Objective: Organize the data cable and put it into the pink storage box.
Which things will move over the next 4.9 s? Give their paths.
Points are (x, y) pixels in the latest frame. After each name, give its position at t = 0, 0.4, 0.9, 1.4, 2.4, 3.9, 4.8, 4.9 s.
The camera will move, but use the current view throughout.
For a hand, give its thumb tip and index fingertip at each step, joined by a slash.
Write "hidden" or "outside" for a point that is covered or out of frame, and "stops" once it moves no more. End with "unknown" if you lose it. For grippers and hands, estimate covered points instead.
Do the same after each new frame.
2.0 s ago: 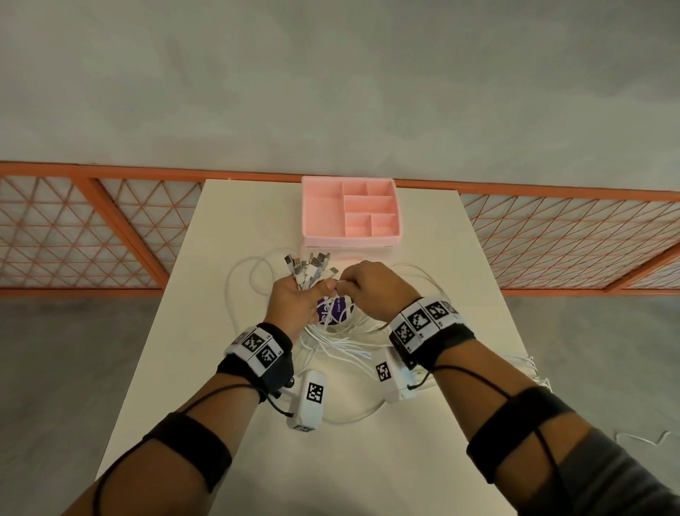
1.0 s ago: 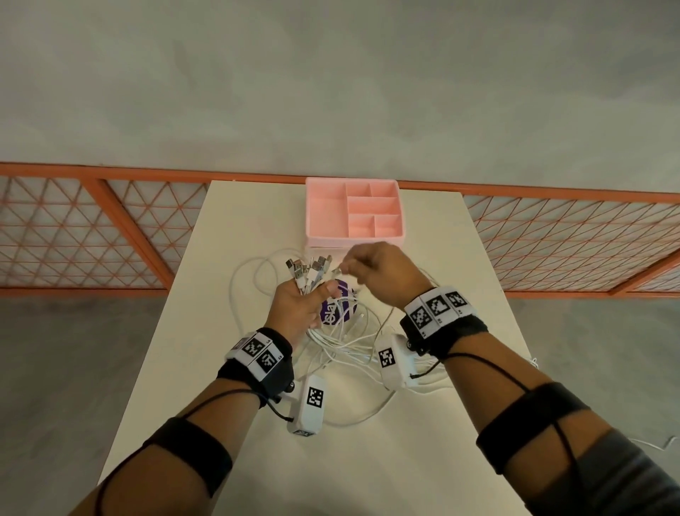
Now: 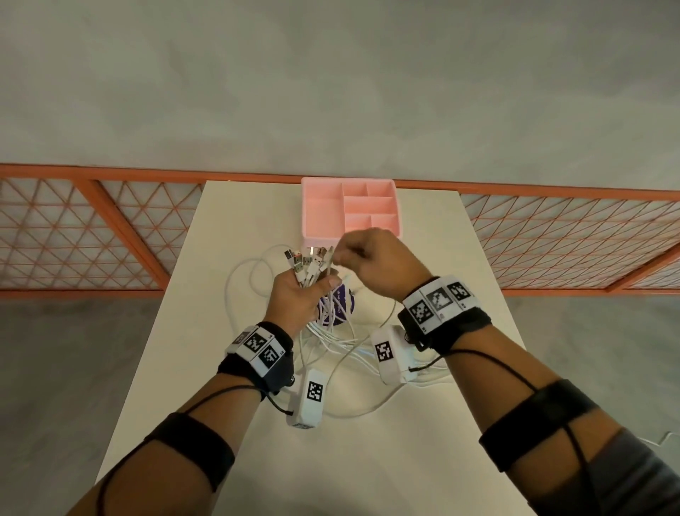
bundle of white data cables: (338, 343) (357, 348) (365, 348) (355, 331) (366, 372) (327, 355) (341, 350) (343, 354)
left hand: (334, 278)/(333, 277) (322, 279)/(320, 280) (280, 268)/(289, 286) (314, 243)/(321, 265) (296, 284)/(297, 302) (290, 276)/(297, 298) (279, 267)/(281, 291) (308, 279)/(295, 294)
right hand: (337, 255)/(335, 266) (427, 144)/(417, 152) (558, 249)/(553, 243) (355, 306)/(358, 281) (452, 379)/(466, 374) (319, 279)/(320, 288) (394, 309)/(377, 306) (388, 296)/(374, 291)

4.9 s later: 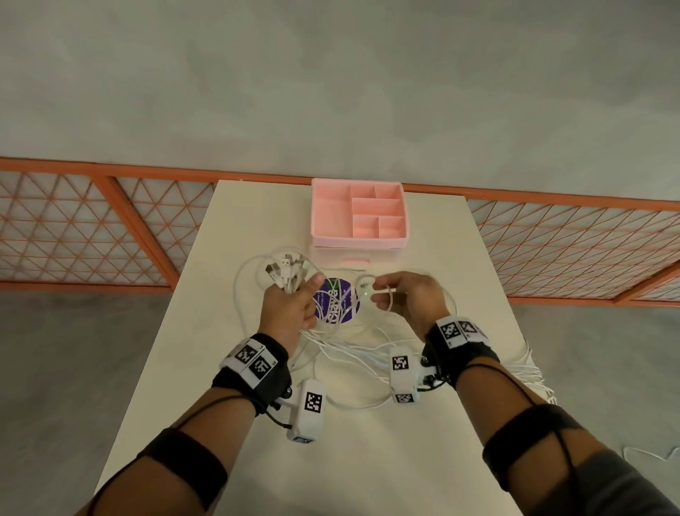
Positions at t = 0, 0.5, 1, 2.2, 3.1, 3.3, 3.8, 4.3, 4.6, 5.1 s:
bundle of white data cables: (348, 349) (344, 343) (345, 350) (370, 362) (371, 341) (331, 314) (370, 310) (383, 381) (361, 385) (329, 368)
left hand: (317, 275)/(303, 288) (332, 271)/(339, 278) (335, 279)/(335, 284) (325, 294)/(323, 302) (321, 254)/(324, 276) (316, 240)/(319, 262) (242, 219)/(257, 239) (330, 287)/(328, 305) (336, 301)/(331, 318) (332, 316)/(335, 329)
right hand: (393, 294)/(380, 288) (366, 246)/(360, 239) (351, 279)/(354, 284) (421, 186)/(416, 191) (380, 298)/(389, 280) (316, 332)/(328, 328) (486, 345)/(498, 354) (483, 396)/(488, 376) (385, 303)/(383, 295) (303, 298)/(301, 281)

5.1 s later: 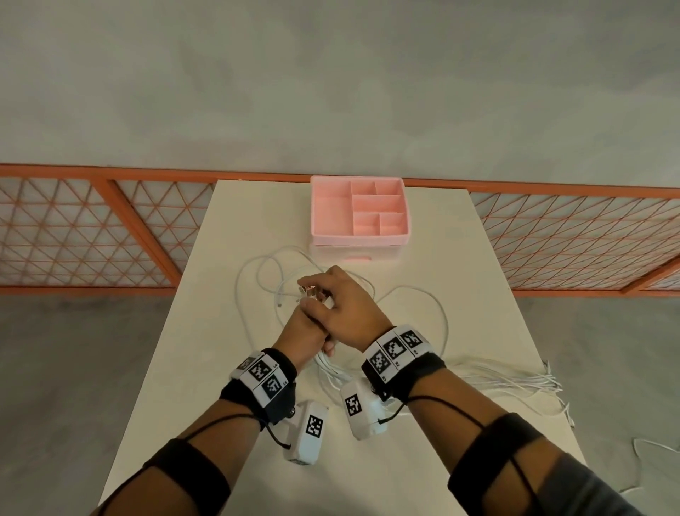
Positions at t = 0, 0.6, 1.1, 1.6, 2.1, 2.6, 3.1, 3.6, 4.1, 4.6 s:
bundle of white data cables: (331, 370) (331, 368) (328, 327) (352, 358) (362, 380) (352, 377) (360, 379) (334, 356) (336, 353) (346, 338)
left hand: (333, 317)/(337, 330) (336, 310)/(343, 317) (320, 284)/(319, 296) (285, 284)/(289, 301) (311, 306)/(305, 321) (308, 311)/(311, 320) (316, 304)/(317, 317) (313, 303)/(323, 311) (310, 296)/(323, 303) (290, 275)/(300, 290)
right hand: (303, 299)/(301, 282) (306, 286)/(323, 267) (322, 341)/(342, 356) (367, 369)/(381, 376) (380, 352)/(391, 343) (394, 338)/(384, 332) (399, 317)/(400, 318) (320, 306)/(329, 310) (322, 319)/(319, 306) (376, 330)/(375, 333)

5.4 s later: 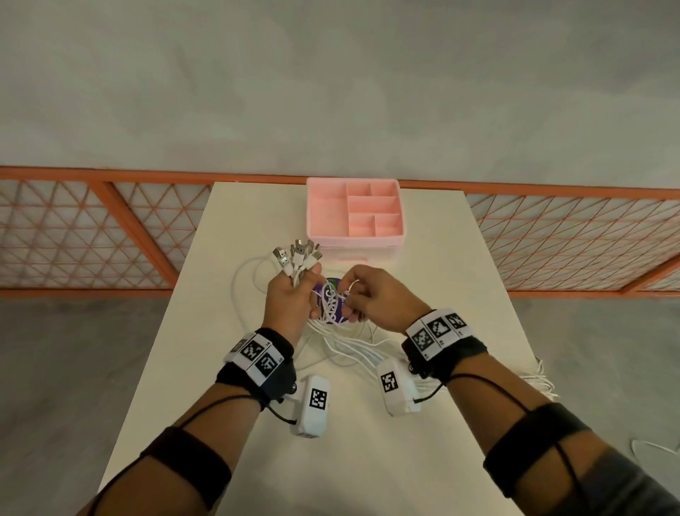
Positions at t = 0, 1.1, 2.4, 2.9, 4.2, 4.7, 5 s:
bundle of white data cables: (348, 345) (362, 355) (364, 373) (355, 369) (322, 311) (365, 314) (373, 333)
left hand: (316, 267)/(319, 282) (323, 281)/(323, 280) (318, 307)/(321, 302) (321, 301)/(324, 297) (284, 239)/(291, 260) (268, 251)/(278, 269) (274, 250)/(281, 269)
right hand: (355, 298)/(345, 296) (419, 248)/(400, 251) (435, 249)/(423, 227) (367, 248)/(366, 255) (330, 337)/(330, 320) (459, 328)/(476, 331) (496, 352)/(502, 360)

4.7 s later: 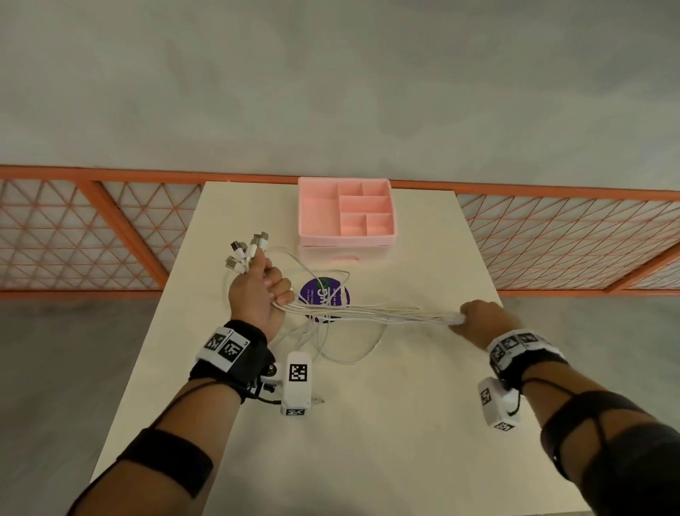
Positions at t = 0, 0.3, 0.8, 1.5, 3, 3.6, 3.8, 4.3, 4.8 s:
bundle of white data cables: (356, 313) (364, 331) (358, 371) (312, 352) (342, 367) (347, 373) (347, 372) (356, 355) (314, 339)
left hand: (258, 250)/(268, 268) (264, 250)/(271, 268) (303, 281)/(297, 300) (316, 308)/(326, 312) (294, 304)/(281, 315) (291, 295)/(285, 316) (290, 290)/(286, 318) (286, 275)/(290, 298) (295, 270)/(310, 293)
right hand: (449, 325)/(465, 329) (485, 349)/(490, 356) (406, 353)/(391, 323) (287, 278)/(296, 277) (352, 390)/(366, 372) (385, 353)/(389, 351) (401, 351)/(401, 343) (422, 198)/(420, 192) (295, 303)/(300, 299)

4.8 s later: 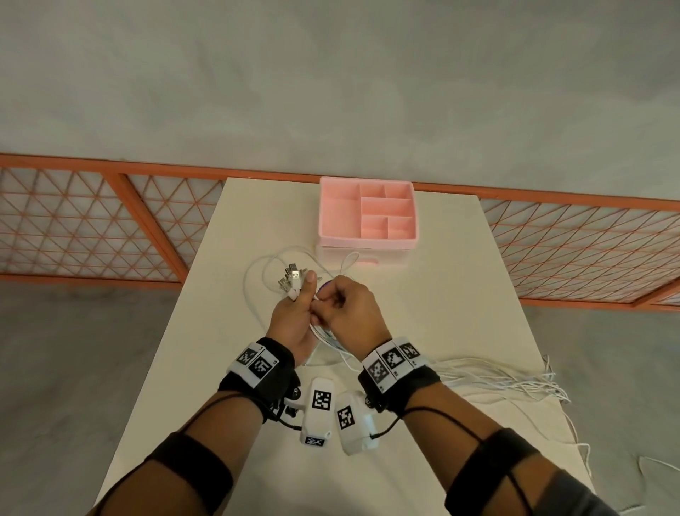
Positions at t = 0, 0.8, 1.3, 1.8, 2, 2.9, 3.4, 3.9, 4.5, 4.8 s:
bundle of white data cables: (334, 343) (362, 347) (355, 333) (355, 362) (363, 360) (381, 364) (352, 357) (374, 358) (363, 340) (333, 317)
left hand: (318, 273)/(330, 295) (300, 263)/(298, 282) (321, 253)/(329, 273) (328, 289)/(325, 305) (313, 287)/(314, 297) (312, 291)/(313, 300) (325, 285)/(325, 298) (313, 277)/(318, 283) (301, 252)/(308, 271) (263, 240)/(272, 258)
right hand: (316, 305)/(321, 301) (406, 302)/(394, 301) (357, 291)/(356, 301) (424, 226)/(414, 223) (423, 256)/(412, 250) (481, 213)/(466, 206) (347, 282)/(348, 295) (469, 219)/(454, 227) (344, 313)/(352, 285) (340, 332)/(352, 335)

